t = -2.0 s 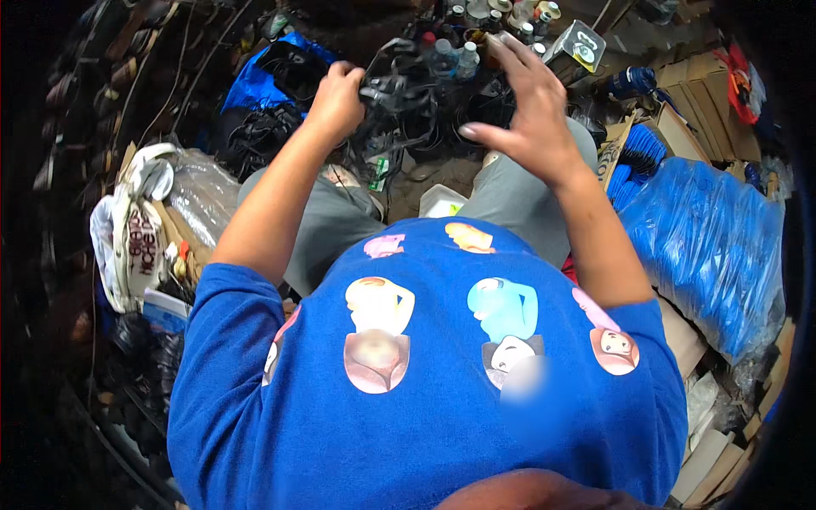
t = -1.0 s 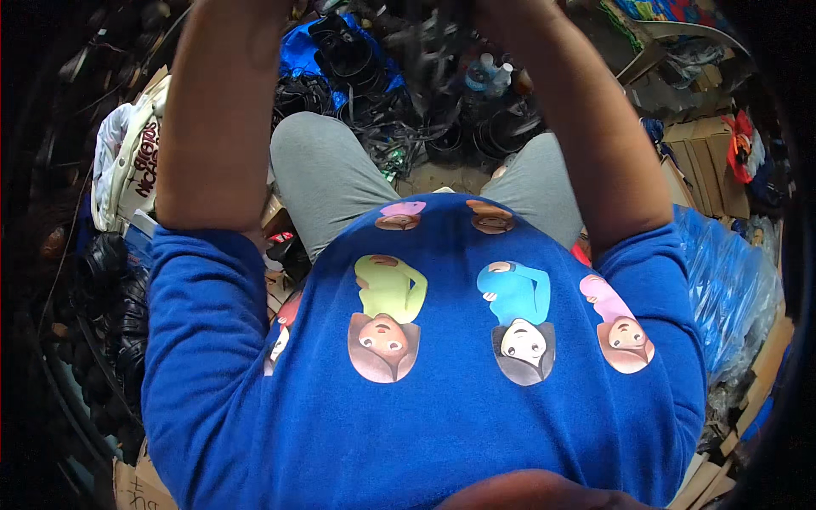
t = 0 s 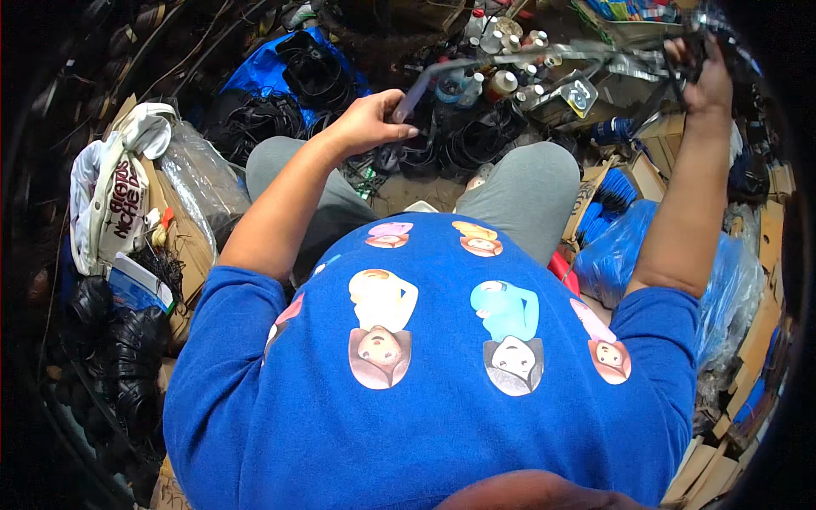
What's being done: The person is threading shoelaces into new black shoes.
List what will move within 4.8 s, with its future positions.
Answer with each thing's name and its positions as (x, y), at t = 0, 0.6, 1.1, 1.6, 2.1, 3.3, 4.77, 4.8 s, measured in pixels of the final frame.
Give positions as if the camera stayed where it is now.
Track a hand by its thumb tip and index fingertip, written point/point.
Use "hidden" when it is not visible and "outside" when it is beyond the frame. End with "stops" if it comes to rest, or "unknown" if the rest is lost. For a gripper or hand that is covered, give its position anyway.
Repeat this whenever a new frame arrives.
tangled bundle of black strips: (682, 57) (604, 161) (546, 221) (533, 174) (529, 38) (530, 27) (455, 76) (443, 87)
left hand: (414, 134)/(411, 124) (383, 196)/(390, 187) (400, 187)/(404, 185) (406, 148)/(407, 142) (513, 5)/outside (430, 16)/(437, 12) (430, 65)/(438, 71) (424, 64)/(434, 72)

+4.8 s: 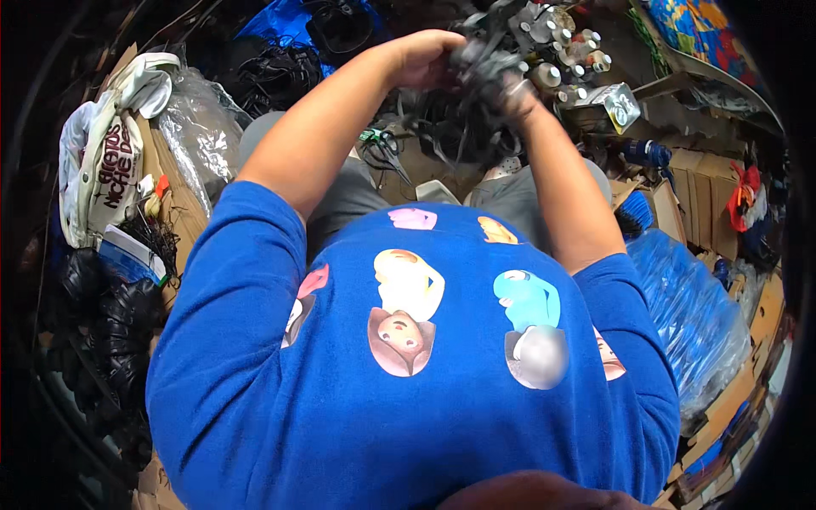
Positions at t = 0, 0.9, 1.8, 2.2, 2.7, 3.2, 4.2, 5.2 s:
tangled bundle of black strips: (485, 76) (455, 127) (698, 316) (658, 419) (631, 396) (568, 324) (565, 334) (586, 332)
left hand: (471, 49)/(480, 59) (372, 124)/(371, 127) (430, 86)/(424, 85) (431, 90)/(429, 88) (437, 102)/(431, 98) (438, 110)/(437, 109) (470, 114)/(474, 112) (394, 80)/(397, 73)
right hand: (474, 88)/(463, 80) (484, 130)/(488, 120) (699, 322)/(705, 322) (640, 416)/(643, 421) (624, 377)/(630, 386) (547, 341)/(550, 334) (564, 337)/(567, 328) (600, 349)/(597, 354)

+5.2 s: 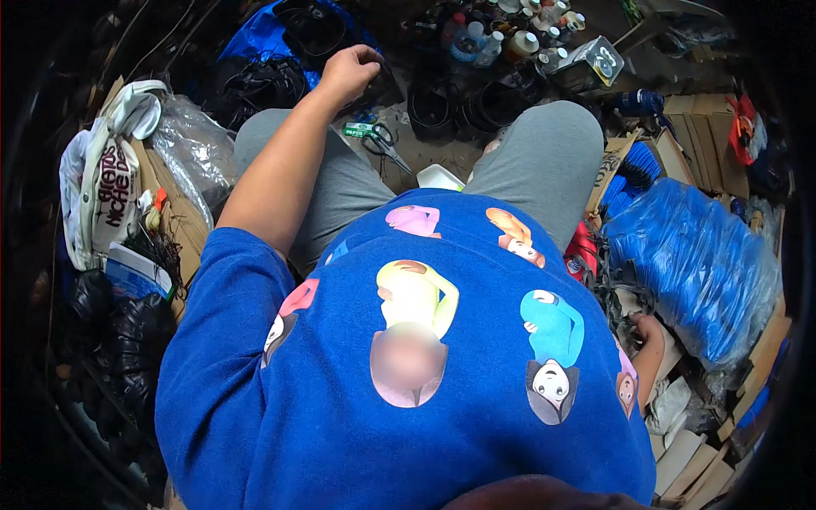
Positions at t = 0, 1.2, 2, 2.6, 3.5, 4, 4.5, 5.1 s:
tangled bundle of black strips: (615, 300) hidden hidden hidden hidden hidden (607, 280) (607, 280)
stack of black shoe uppers: (370, 87) (357, 95) (328, 101) (316, 104) (333, 97) (341, 107) (354, 102) (381, 96)
stack of black shoe uppers: (433, 108) (433, 108) (431, 111) (473, 97) (489, 87) (469, 131) (650, 134) (578, 132)
left hand: (373, 67)/(376, 60) (330, 114)/(333, 106) (327, 85)/(335, 83) (244, 103)/(258, 103) (268, 89)/(285, 83) (349, 110)/(349, 94) (360, 113)/(360, 98) (393, 130)/(385, 103)
right hand: (632, 314)/(630, 321) (463, 119)/(462, 110) (439, 86)/(443, 98) (541, 76)/(514, 75) (559, 73)/(526, 66) (472, 147)/(473, 131) (624, 150)/(635, 141) (560, 200)/(566, 196)

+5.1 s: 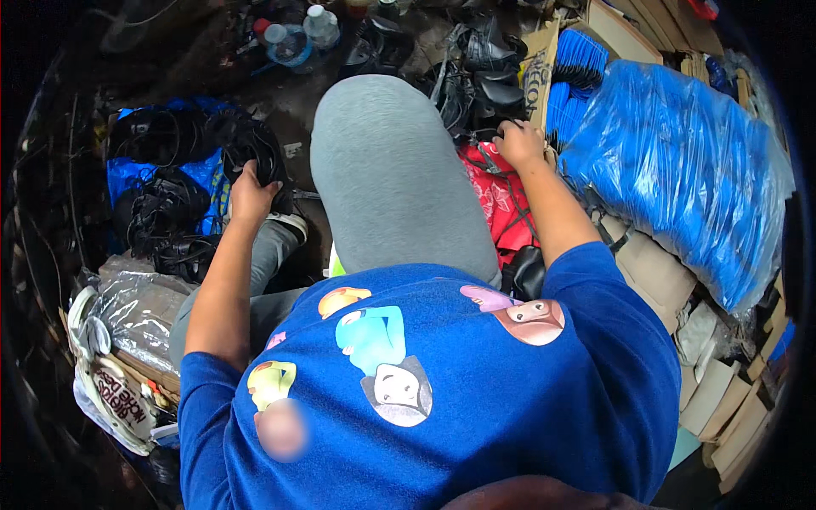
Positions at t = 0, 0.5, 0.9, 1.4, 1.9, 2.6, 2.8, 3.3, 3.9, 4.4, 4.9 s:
stack of black shoe uppers: (251, 149) (300, 129) stops
stack of black laced shoe uppers: (157, 135) (157, 135) (157, 135) (157, 135) (157, 135) (157, 135) (157, 135) (160, 132) (170, 136) (141, 168) (134, 250)
long black strip: hidden hidden hidden (321, 56) (190, 178) (248, 235) (241, 205) (290, 125) (297, 130) (262, 121) (89, 249)
left hand: (276, 185)/(254, 162) (244, 192)/(238, 185) (234, 187)/(226, 181) (324, 110)/(309, 71) (79, 314)/(86, 317) (236, 246)/(235, 236) (219, 225)/(226, 218) (195, 135)/(179, 130) (222, 131)/(195, 134) (134, 160)/(139, 151) (131, 292)/(123, 242)
right hand: (498, 141)/(504, 132) (478, 158)/(486, 155) (485, 138)/(491, 137) (360, 67)/(337, 83) (670, 79)/(649, 75) (242, 240)/(243, 232) (256, 198)/(270, 208) (314, 117)/(320, 123) (316, 127)/(320, 128) (288, 107)/(289, 102) (130, 243)/(124, 231)

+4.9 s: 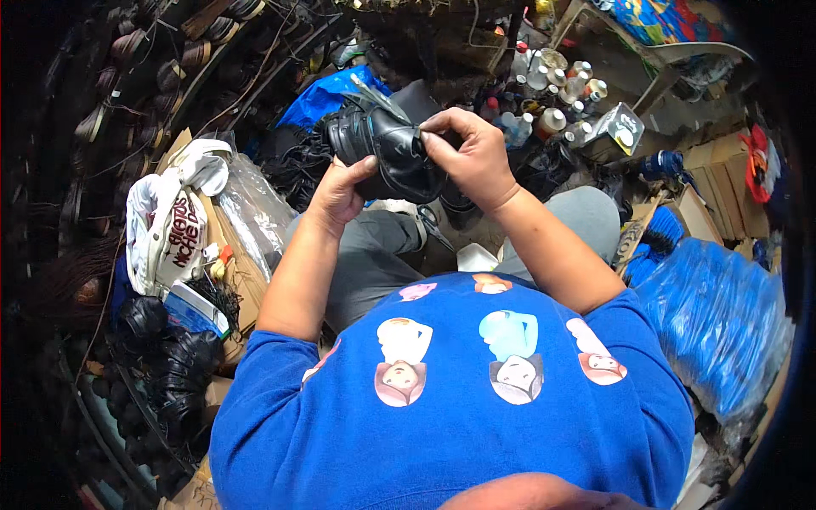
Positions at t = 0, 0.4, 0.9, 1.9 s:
stack of black laced shoe uppers: (386, 147) (432, 185) (434, 208) (450, 220)
long black strip: (389, 108) hidden hidden (554, 256)
left hand: (373, 161)/(383, 135) (404, 219)/(434, 182) (458, 228)/(465, 211) (444, 229)/(459, 217)
right hand: (427, 137)/(427, 129) (462, 195)/(459, 201) (471, 220)/(461, 221) (526, 209)/(508, 220)

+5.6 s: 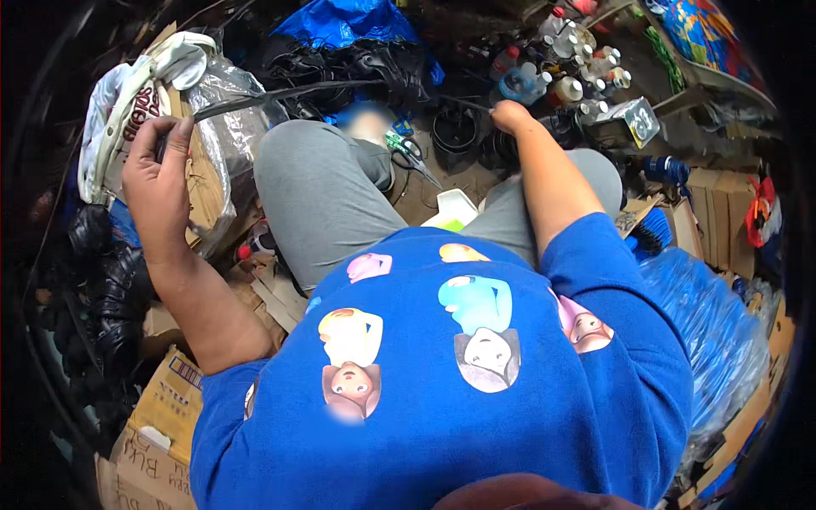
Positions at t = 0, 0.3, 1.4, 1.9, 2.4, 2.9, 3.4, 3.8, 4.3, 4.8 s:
stack of black shoe uppers: (455, 134) (455, 134) (473, 85) (476, 99) (476, 99) hidden hidden hidden hidden hidden
long black strip: (325, 87) (329, 121) (346, 93) (339, 90) (347, 91) (424, 96) (435, 53) (478, 96) (486, 99) (421, 52)
stack of black laced shoe uppers: hidden hidden (296, 116) (296, 116) (296, 116) (296, 116) (296, 116) (296, 116) (304, 133) (358, 67)
left hand: (183, 121)/(182, 128) (245, 138)/(243, 146) (304, 117)/(298, 121) (264, 102)/(265, 109) (244, 115)/(233, 119) (417, 77)/(404, 66) (418, 48)/(413, 44) (345, 160)/(324, 150) (350, 175)/(328, 157) (353, 77)/(349, 68)
right hand: (489, 115)/(497, 120) (451, 148)/(458, 149) (469, 132)/(469, 132) (488, 133)/(489, 130) (519, 129)/(519, 126) (447, 103)/(446, 78) (447, 62)/(442, 69) (526, 80)/(522, 85) (518, 87)/(512, 94) (446, 68)/(448, 72)

